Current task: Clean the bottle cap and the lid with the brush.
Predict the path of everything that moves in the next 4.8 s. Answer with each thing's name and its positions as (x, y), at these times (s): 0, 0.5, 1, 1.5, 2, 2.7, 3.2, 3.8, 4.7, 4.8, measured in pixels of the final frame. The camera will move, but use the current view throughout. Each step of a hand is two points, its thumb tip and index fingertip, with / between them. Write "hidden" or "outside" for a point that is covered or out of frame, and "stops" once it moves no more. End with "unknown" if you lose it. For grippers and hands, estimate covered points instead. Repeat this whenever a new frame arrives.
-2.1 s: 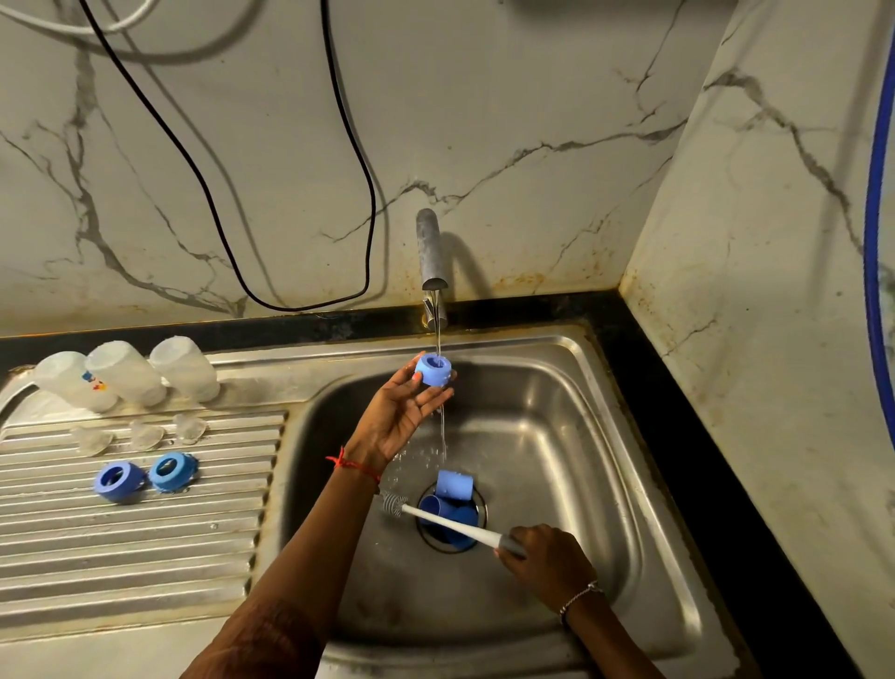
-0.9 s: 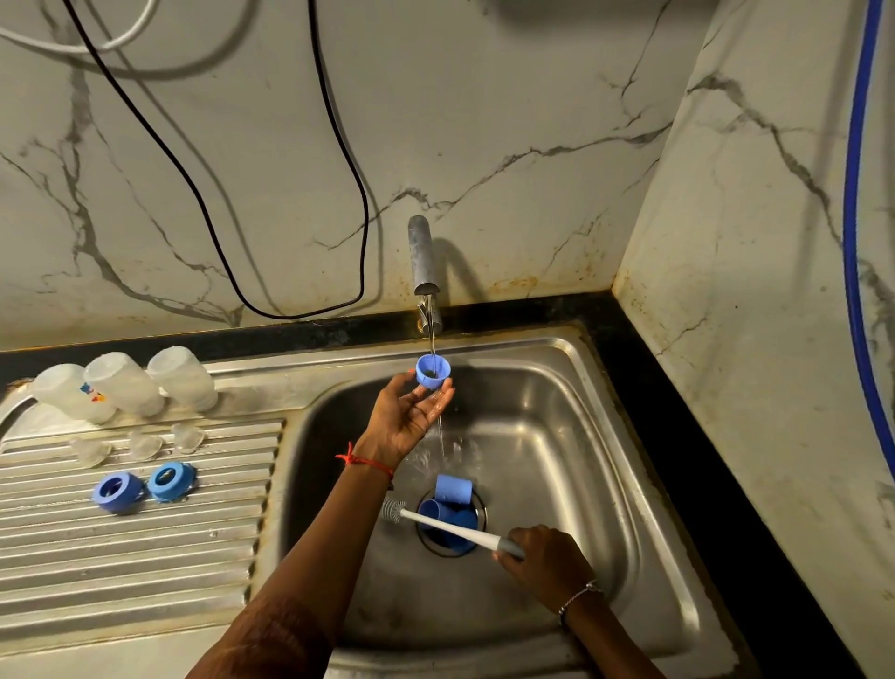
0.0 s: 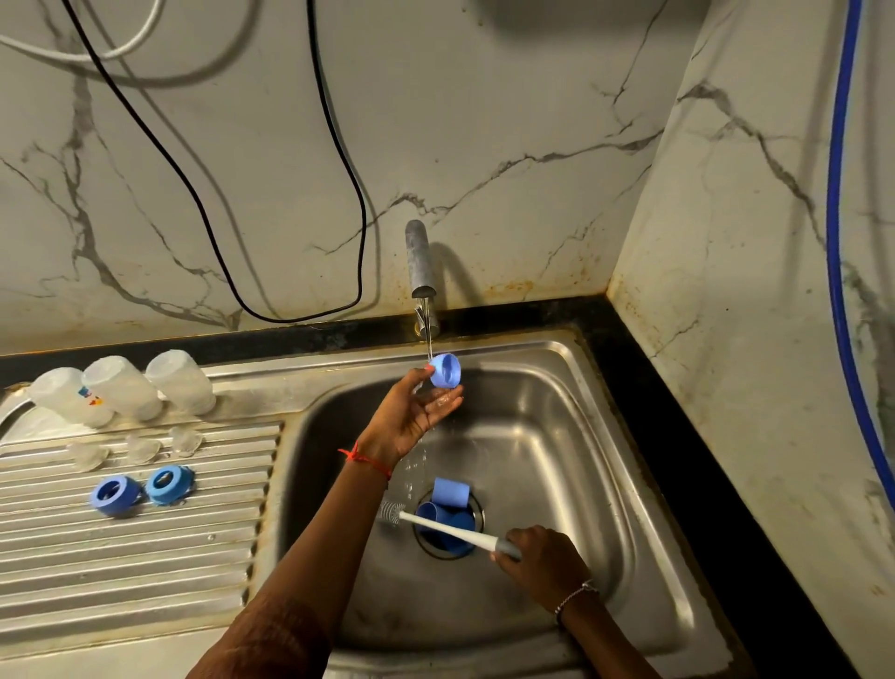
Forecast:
white bottle brush with grey grip: (456, 532) (456, 541) (459, 541) (456, 537) (451, 534) (492, 475) (506, 464) (508, 466) (496, 469) (493, 467)
periwinkle blue bottle screw ring: (445, 370) (379, 440) (267, 460) (66, 496) (66, 498) (62, 504) stops
light blue cylindrical bottle lid: (450, 493) (450, 493) (450, 493) (450, 493) (450, 493) (450, 493) (460, 491) (435, 405) (424, 375) (418, 374)
left hand: (432, 372)/(445, 372) (387, 443)/(385, 443) (279, 467)/(273, 458) (68, 505)/(48, 481) (70, 503)/(43, 470) (408, 494)/(409, 461) (454, 497)/(461, 469) (443, 408)/(435, 393) (416, 365)/(434, 383) (415, 362)/(435, 383)
right hand: (495, 576)/(521, 574) (497, 551)/(515, 552) (493, 557)/(514, 563) (486, 553)/(499, 557) (484, 559)/(502, 559) (515, 529)/(529, 541) (526, 514)/(535, 531) (530, 514)/(540, 531) (520, 508)/(528, 536) (519, 510)/(529, 536)

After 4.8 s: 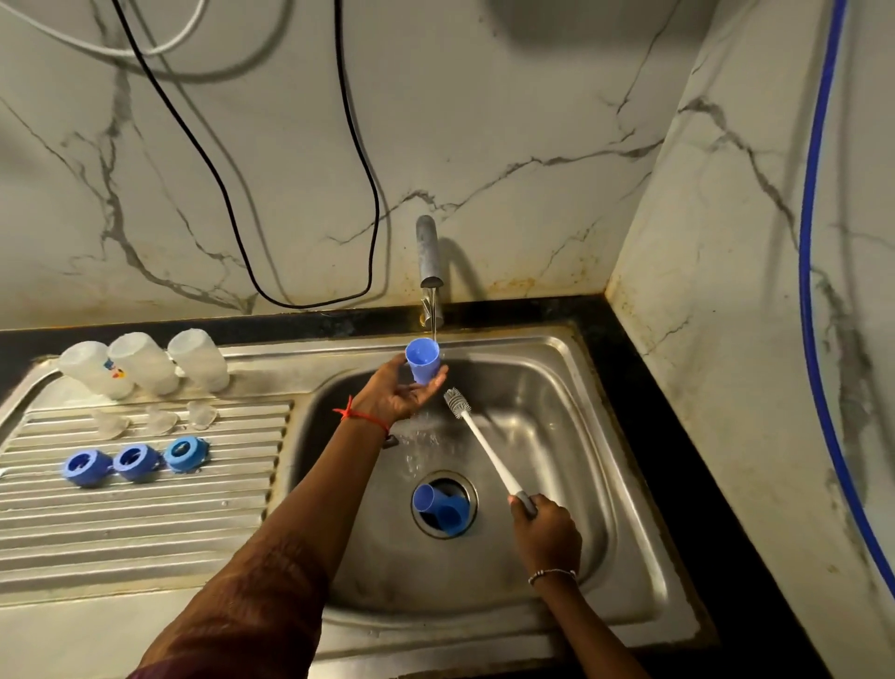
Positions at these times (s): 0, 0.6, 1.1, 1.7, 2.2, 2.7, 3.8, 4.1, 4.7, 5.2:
white bottle brush with grey grip: (489, 451) (495, 448) (467, 466) (443, 443) (436, 432) (429, 422) (411, 431) (423, 436) (418, 438) (416, 431)
light blue cylindrical bottle lid: (422, 360) (416, 389) (362, 404) (353, 401) (348, 390) (341, 391) (327, 381) (313, 379) (302, 374) (307, 382)
left hand: (420, 349)/(438, 370) (427, 381)/(418, 382) (371, 403)/(365, 404) (352, 390)/(356, 398) (347, 382)/(345, 385) (337, 383)/(340, 386) (321, 378)/(337, 378) (308, 377)/(321, 378) (293, 371)/(315, 371) (309, 375)/(315, 376)
right hand: (512, 491)/(520, 516) (519, 493)/(527, 510) (502, 502)/(514, 512) (494, 477)/(506, 462) (487, 462)/(494, 445) (480, 460)/(482, 430) (465, 460)/(453, 454) (480, 465)/(470, 464) (468, 463)/(459, 482) (467, 452)/(464, 443)

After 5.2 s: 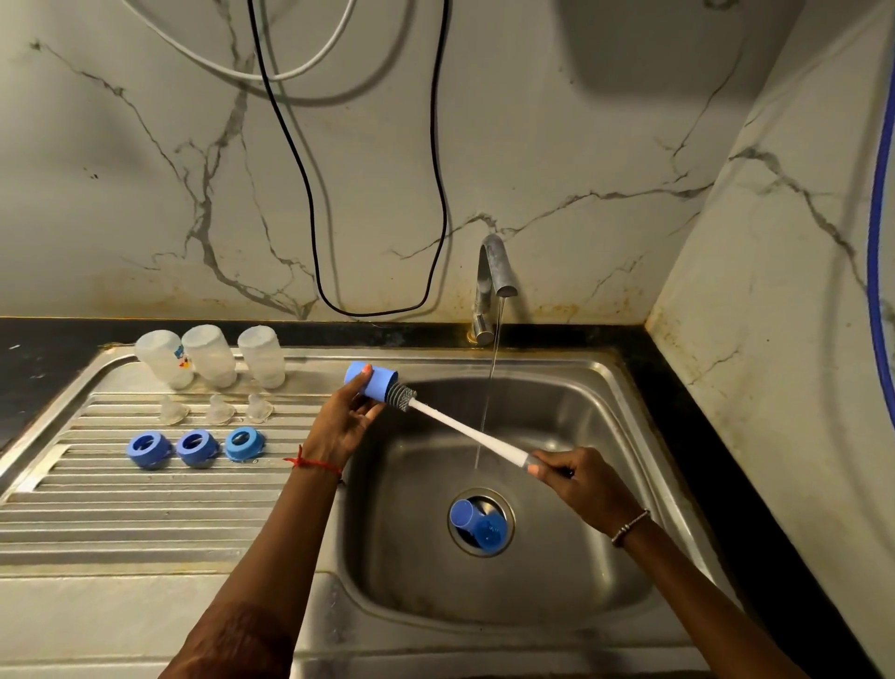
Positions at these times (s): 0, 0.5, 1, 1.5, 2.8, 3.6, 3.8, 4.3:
white bottle brush with grey grip: (475, 435) (471, 432) (471, 428) (483, 420) (486, 440) (487, 431) (488, 417) (494, 414)
light blue cylindrical bottle lid: (371, 381) (382, 389) (387, 387) (379, 384) (385, 384) (389, 380) (403, 386) (397, 388)
left hand: (374, 374)/(375, 378) (382, 377)/(382, 385) (388, 376)/(391, 385) (378, 374)/(385, 379) (377, 379)/(387, 385) (384, 370)/(392, 377) (392, 371)/(403, 379) (385, 374)/(408, 378)
right hand: (528, 459)/(522, 450) (527, 456)/(523, 448) (523, 454)/(521, 441) (537, 450)/(534, 441) (533, 477)/(538, 501) (542, 466)/(538, 459) (536, 455)/(537, 455) (541, 458)/(547, 443)

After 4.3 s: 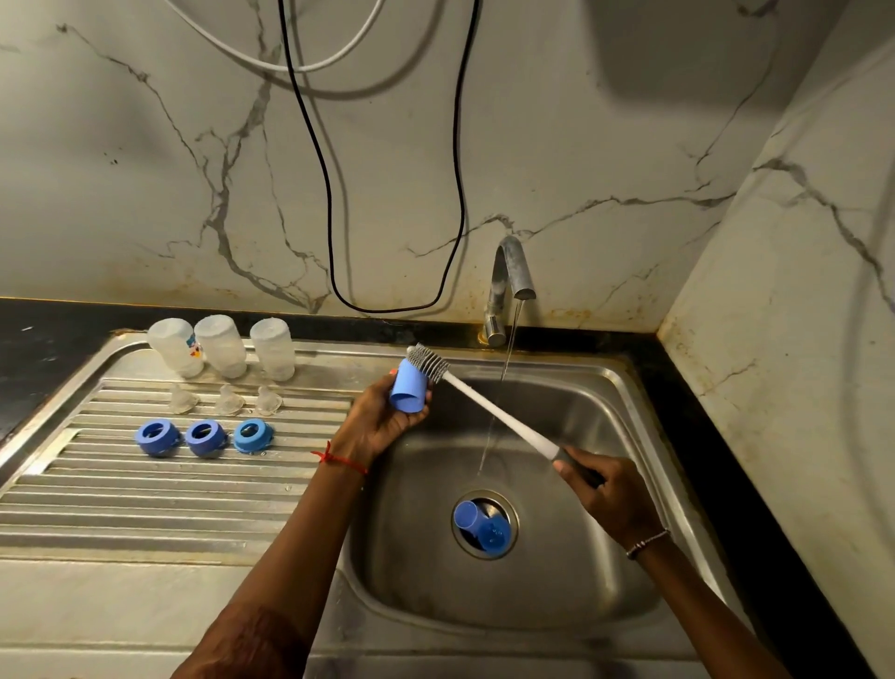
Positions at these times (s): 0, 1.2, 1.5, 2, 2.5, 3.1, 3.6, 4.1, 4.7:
white bottle brush with grey grip: (506, 417) (495, 432) (504, 417) (501, 426) (497, 430) (500, 420) (503, 420) (507, 414) (525, 408)
left hand: (397, 372)/(419, 377) (393, 369)/(418, 376) (401, 366)/(421, 372) (392, 374)/(420, 378) (396, 366)/(418, 371) (393, 377)/(418, 378) (402, 367)/(423, 376) (403, 372)/(430, 379) (428, 382)/(428, 372)
right hand: (552, 463)/(558, 448) (554, 465)/(557, 447) (554, 457)/(563, 442) (554, 461)/(561, 443) (552, 469)/(560, 449) (556, 460)/(556, 442) (553, 462)/(561, 444) (558, 460)/(561, 447) (572, 448)/(576, 454)

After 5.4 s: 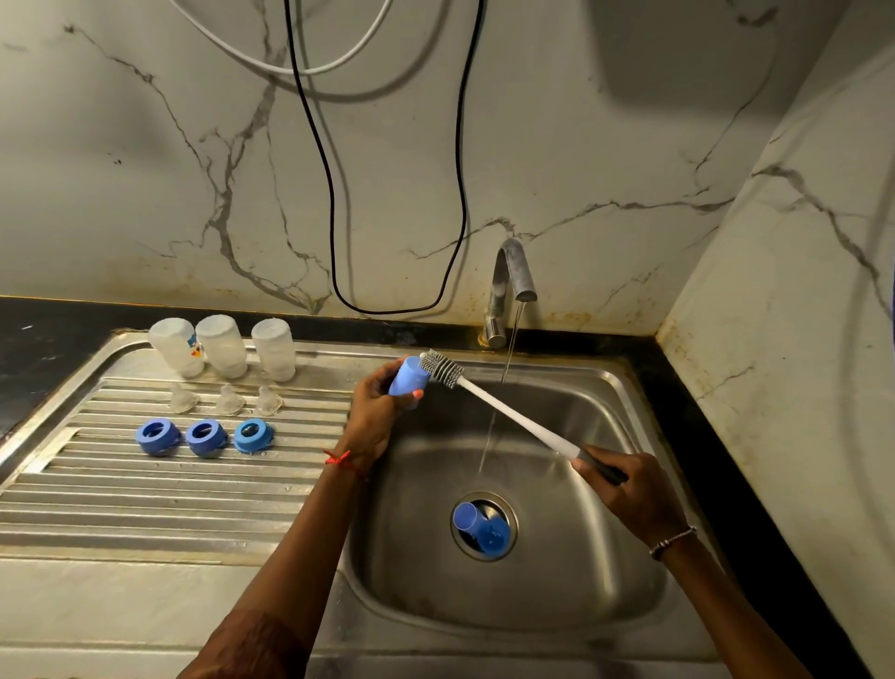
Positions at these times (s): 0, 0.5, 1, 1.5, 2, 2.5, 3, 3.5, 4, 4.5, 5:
white bottle brush with grey grip: (520, 419) (508, 425) (492, 529) (489, 513) stops
light blue cylindrical bottle lid: (410, 381) (423, 395) (449, 403) (500, 397) (504, 385) (512, 374) (504, 364) (508, 373) (516, 384) (488, 384) (480, 377)
left hand: (418, 397)/(412, 365) (432, 402)/(426, 369) (452, 420)/(440, 383) (503, 415)/(494, 381) (509, 394)/(502, 366) (510, 381)/(506, 365) (492, 358)/(503, 367) (502, 364)/(524, 390) (508, 373)/(534, 405) (483, 375)/(499, 405) (483, 374)/(476, 373)
right hand: (569, 456)/(580, 447) (562, 461)/(566, 466) (537, 543)/(541, 549) (530, 543)/(547, 567) (532, 539)/(544, 557) (532, 539)/(543, 555) (531, 540)/(547, 560) (531, 540)/(546, 560) (530, 538)/(545, 558) (530, 538)/(546, 559) (530, 543)/(548, 565)

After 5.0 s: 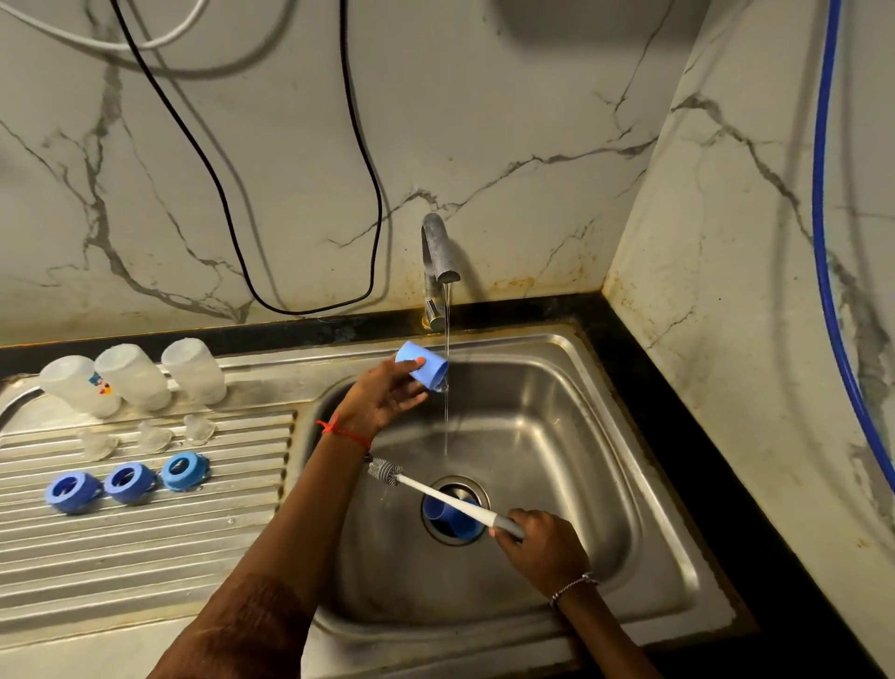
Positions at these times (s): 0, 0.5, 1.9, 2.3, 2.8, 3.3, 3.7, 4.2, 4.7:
white bottle brush with grey grip: (449, 500) (450, 510) (465, 478) (488, 457) (524, 441) (524, 442) (523, 441) (519, 439) (495, 475)
light blue cylindrical bottle lid: (422, 365) (341, 382) (155, 512) stops
deep blue translucent bottle lid: (466, 521) (466, 521) (466, 521) (466, 521) (465, 474) (449, 400) (446, 372) (434, 408) (374, 434)
left hand: (423, 363)/(418, 361) (359, 391)/(342, 355) (271, 464)/(227, 432) (454, 500)/(450, 474) (473, 484)/(462, 461) (456, 419)/(445, 384) (431, 368)/(448, 370) (434, 395)/(433, 400) (389, 421)/(373, 427)
right hand: (495, 526)/(516, 543) (490, 528)/(504, 530) (505, 516)/(519, 521) (520, 507)/(530, 513) (540, 489)/(549, 500) (543, 491)/(552, 503) (542, 491)/(550, 504) (542, 490)/(550, 505) (531, 500)/(547, 513)

